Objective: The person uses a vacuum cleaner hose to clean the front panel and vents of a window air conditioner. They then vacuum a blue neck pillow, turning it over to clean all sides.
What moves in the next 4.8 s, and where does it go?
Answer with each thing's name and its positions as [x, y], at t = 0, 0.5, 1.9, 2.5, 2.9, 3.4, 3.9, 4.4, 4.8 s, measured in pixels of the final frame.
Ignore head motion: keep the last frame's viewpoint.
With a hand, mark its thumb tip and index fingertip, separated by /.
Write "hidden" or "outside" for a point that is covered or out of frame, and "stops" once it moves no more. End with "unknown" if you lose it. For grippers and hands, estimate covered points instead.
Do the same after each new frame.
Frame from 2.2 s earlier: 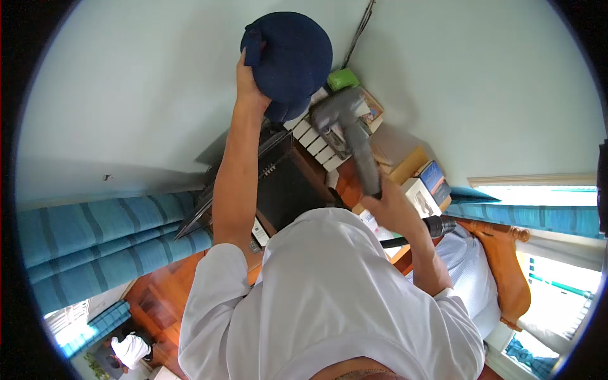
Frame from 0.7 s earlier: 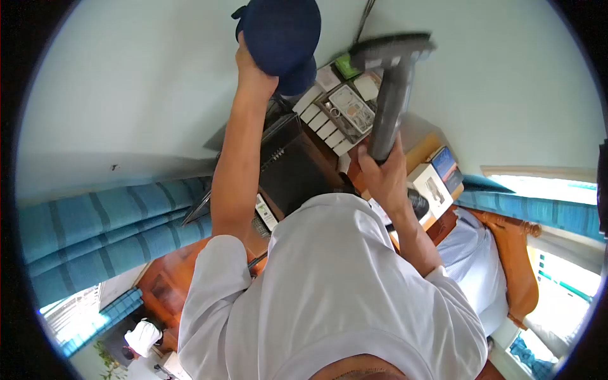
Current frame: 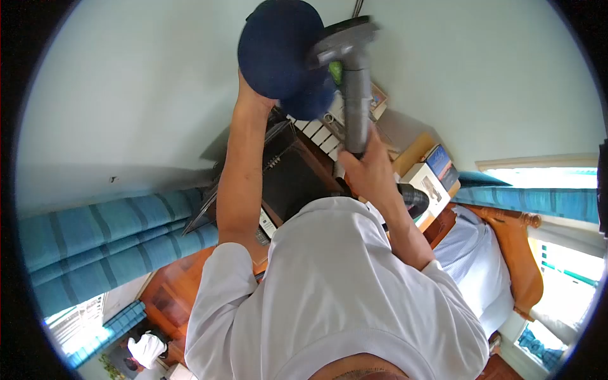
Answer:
navy blue neck pillow: [283, 57] [265, 47] [260, 84] [250, 70] [263, 63] [286, 69] [270, 77] [253, 86] [251, 89]
vacuum hose with gray brush nozzle: [354, 81] [392, 120] [339, 157] [340, 144] [324, 110] [357, 79] [369, 83] [341, 149] [323, 141]
left hand: [273, 33]/[281, 19] [228, 40]/[238, 29] [227, 41]/[237, 43] [201, 44]/[209, 40] [215, 40]/[222, 36] [251, 33]/[248, 34] [229, 43]/[229, 40] [222, 58]/[224, 51] [220, 64]/[226, 57]
right hand: [342, 148]/[358, 125] [370, 164]/[379, 145] [350, 185]/[368, 172] [348, 175]/[368, 163] [327, 152]/[349, 143] [334, 136]/[358, 129] [351, 143]/[365, 135] [349, 184]/[365, 169] [338, 183]/[355, 169]

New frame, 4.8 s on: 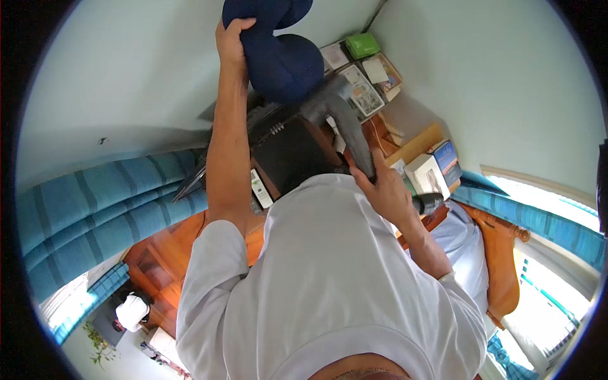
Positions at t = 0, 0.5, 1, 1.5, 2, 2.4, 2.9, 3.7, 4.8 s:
navy blue neck pillow: [272, 49] [314, 74] [315, 86] [293, 39] [290, 23] [288, 39] [275, 38] [275, 46] [265, 57]
vacuum hose with gray brush nozzle: [346, 120] [384, 65] [366, 64] [332, 102] [325, 81] [373, 61] [390, 68] [352, 92] [384, 59]
left hand: [242, 18]/[248, 10] [293, 36]/[323, 29] [304, 37]/[308, 46] [270, 14]/[269, 17] [262, 7]/[261, 7] [245, 10]/[250, 8] [235, 5]/[240, 0] [226, 22]/[247, 8] [244, 27]/[252, 34]
right hand: [356, 167]/[374, 154] [348, 120]/[366, 102] [345, 112]/[361, 99] [352, 143]/[361, 148] [341, 133]/[354, 132] [374, 129]/[380, 125] [388, 142]/[393, 130] [380, 147]/[388, 136] [390, 121]/[403, 109]

